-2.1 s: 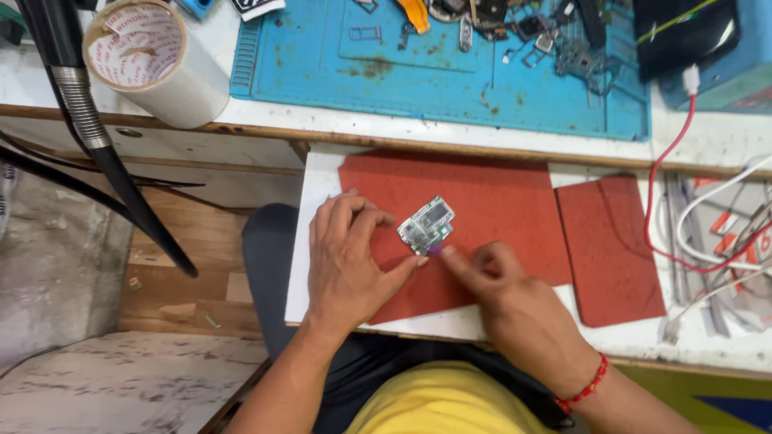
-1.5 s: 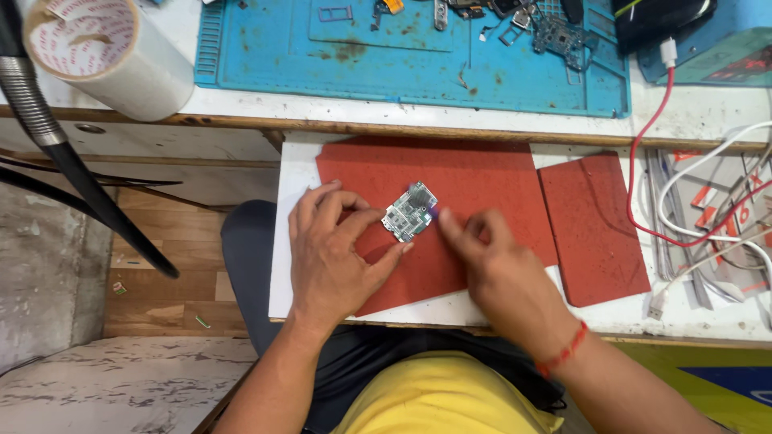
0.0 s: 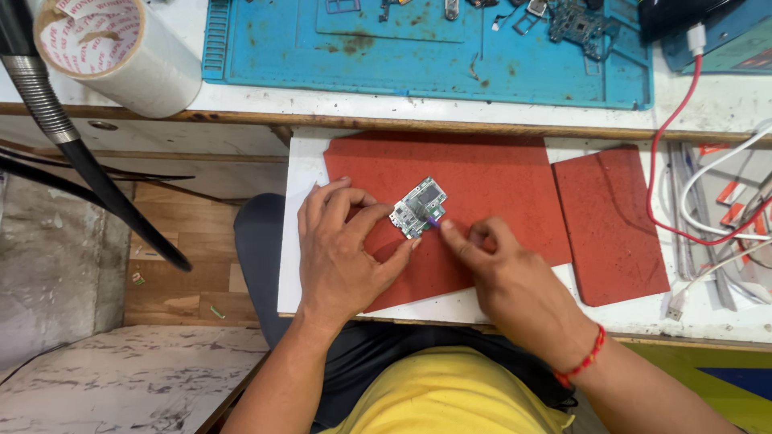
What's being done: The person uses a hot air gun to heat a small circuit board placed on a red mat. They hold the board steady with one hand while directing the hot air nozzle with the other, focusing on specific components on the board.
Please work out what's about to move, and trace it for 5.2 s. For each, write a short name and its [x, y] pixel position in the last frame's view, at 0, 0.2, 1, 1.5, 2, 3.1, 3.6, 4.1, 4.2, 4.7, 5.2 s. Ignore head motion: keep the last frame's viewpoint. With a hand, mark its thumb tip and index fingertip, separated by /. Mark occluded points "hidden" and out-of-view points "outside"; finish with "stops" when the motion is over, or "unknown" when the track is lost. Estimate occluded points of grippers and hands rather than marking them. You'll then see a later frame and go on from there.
small green circuit board: [419, 209] [419, 209] [419, 208] [424, 210] [421, 209] [430, 213] [407, 193] [411, 203] [414, 200] [418, 207] [416, 208]
purple and teal toothbrush: [432, 222] [443, 209] [439, 215] [443, 219] [443, 211] [442, 214] [427, 224] [437, 194] [413, 221] [414, 215] [426, 234]
left hand: [411, 243]/[390, 214] [412, 245]/[389, 213] [411, 245]/[390, 216] [421, 245]/[390, 216] [415, 246]/[384, 215] [422, 253]/[392, 213] [405, 234]/[373, 185] [408, 239]/[378, 200] [406, 243]/[378, 205] [410, 247]/[376, 210] [410, 248]/[376, 213]
right hand: [486, 267]/[444, 225] [493, 256]/[453, 210] [480, 257]/[448, 217] [498, 264]/[453, 225] [494, 256]/[454, 213] [510, 236]/[457, 209] [486, 265]/[437, 214] [482, 254]/[447, 201] [470, 271]/[425, 221] [478, 266]/[424, 216] [493, 281]/[435, 230]

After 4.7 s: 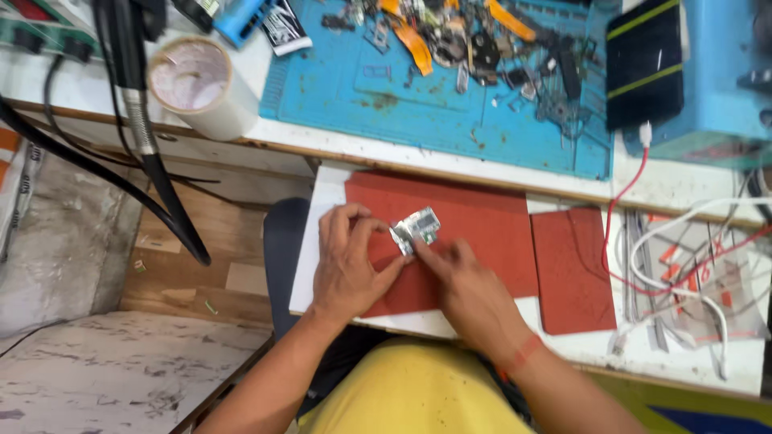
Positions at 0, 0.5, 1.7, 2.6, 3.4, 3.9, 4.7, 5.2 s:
purple and teal toothbrush: [410, 236] [418, 252] [417, 232] [421, 244] [432, 234] [418, 240] [413, 244] [420, 222]
right hand: [455, 282]/[418, 238] [465, 294]/[426, 250] [457, 271]/[428, 233] [463, 295]/[431, 243] [469, 284]/[439, 237] [455, 288]/[426, 245] [460, 286]/[421, 248] [465, 270]/[433, 228]

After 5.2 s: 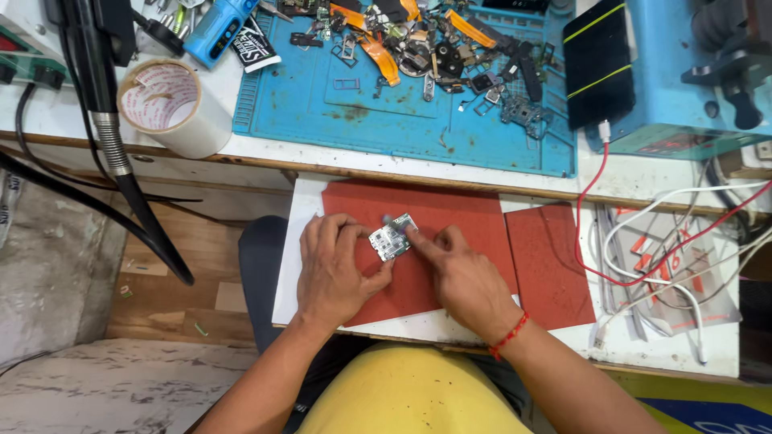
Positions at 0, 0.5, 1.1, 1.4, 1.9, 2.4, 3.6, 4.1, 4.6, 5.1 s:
small green circuit board: [392, 237] [395, 237] [389, 237] [387, 235] [386, 240] [388, 239] [394, 232] [394, 231] [406, 226] [406, 226]
purple and teal toothbrush: [401, 227] [399, 254] [407, 220] [390, 240] [402, 229] [406, 226] [389, 247] [406, 244] [497, 219] [490, 215]
black hot air gun with hose: [92, 51] [92, 51] [92, 51] [92, 51] [92, 51] [92, 51] [92, 51] [92, 51] [92, 51] outside
left hand: [388, 265]/[367, 233] [391, 268]/[364, 223] [385, 264]/[361, 235] [386, 267]/[358, 236] [384, 269]/[357, 240] [387, 267]/[358, 240] [388, 261]/[367, 230] [390, 261]/[364, 225] [244, 184]/[227, 172] [78, 50]/[91, 57]
right hand: [446, 270]/[413, 231] [443, 296]/[403, 253] [448, 267]/[415, 222] [433, 279]/[397, 240] [433, 267]/[405, 231] [436, 270]/[413, 230] [441, 270]/[395, 243] [460, 275]/[412, 241] [498, 238]/[502, 205] [494, 223]/[514, 190]

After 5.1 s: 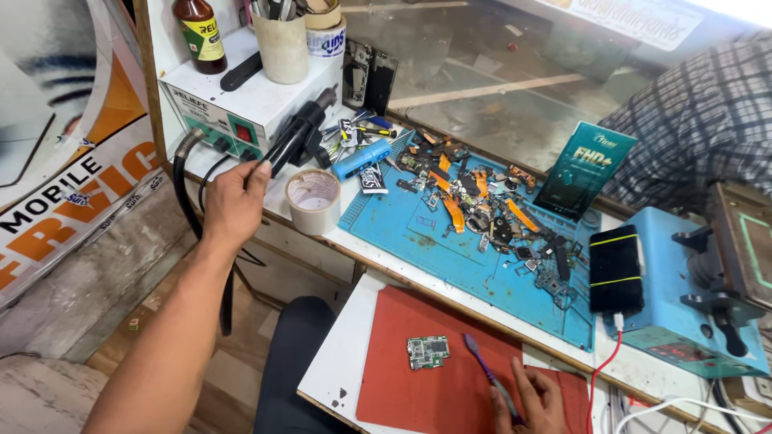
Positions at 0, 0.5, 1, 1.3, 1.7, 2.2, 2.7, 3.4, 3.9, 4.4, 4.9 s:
purple and teal toothbrush: [493, 380] [498, 385] [505, 393] stops
black hot air gun with hose: [293, 135] [305, 218] [398, 371] [397, 386] [345, 336] [369, 334] [357, 326] stops
left hand: [265, 171]/[264, 174] [306, 231]/[289, 210] [347, 369]/[343, 346] [364, 375]/[368, 370] [341, 320]/[352, 329] [384, 336]/[378, 336] [373, 326]/[372, 330] [375, 332]/[379, 332] [373, 323]/[371, 322] [365, 317]/[365, 319] [367, 325]/[369, 328]
right hand: [496, 388]/[519, 362] [441, 369]/[471, 328] [401, 406]/[424, 368] [399, 409]/[413, 380] [426, 402]/[436, 359] [435, 380]/[438, 351] [421, 377]/[426, 339] [429, 376]/[431, 340] [429, 365]/[433, 337] [427, 368]/[431, 342] outside

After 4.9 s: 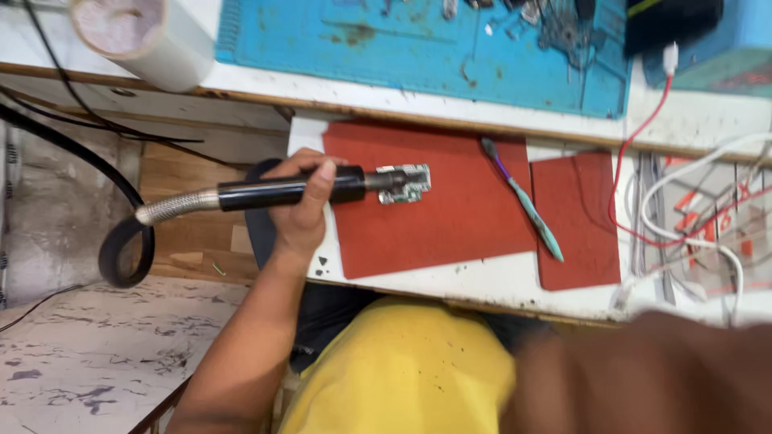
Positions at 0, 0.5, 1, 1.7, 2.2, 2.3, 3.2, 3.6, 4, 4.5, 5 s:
black hot air gun with hose: [296, 189] [308, 200] [300, 179] [308, 201] [303, 202] [294, 195] [292, 193] [303, 203] [316, 211] [302, 205] [291, 198]
left hand: [328, 168]/[336, 168] [339, 172]/[345, 169] [339, 152]/[337, 158] [345, 181]/[351, 180] [339, 181]/[345, 179] [330, 172]/[335, 172] [324, 164]/[328, 161] [341, 177]/[345, 171] [359, 197]/[359, 185] [340, 181]/[342, 172] [323, 170]/[323, 163]
right hand: outside/[586, 383] outside unknown

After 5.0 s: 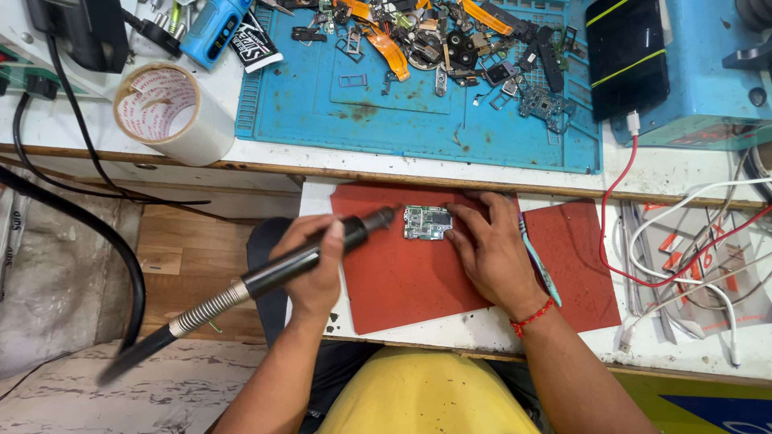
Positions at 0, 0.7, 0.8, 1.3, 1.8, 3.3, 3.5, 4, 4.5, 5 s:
black hot air gun with hose: [308, 256] [307, 254] [323, 269] [319, 265] [315, 256] [334, 263] [328, 256] [335, 267] [329, 267] [314, 281]
left hand: [337, 229]/[336, 222] [337, 227]/[339, 220] [363, 251]/[360, 239] [353, 240]/[353, 233] [345, 229]/[342, 220] [374, 248]/[371, 235] [365, 237]/[362, 224] [379, 256]/[379, 241] [370, 251]/[367, 239] [353, 261]/[354, 249]
right hand: [450, 234]/[451, 207] [449, 238]/[451, 210] [448, 240]/[451, 210] [448, 242]/[448, 214] [443, 249]/[443, 217] [444, 247]/[442, 218] [444, 247]/[442, 218] [446, 247]/[443, 217] [450, 249]/[448, 210] [438, 255]/[437, 216]

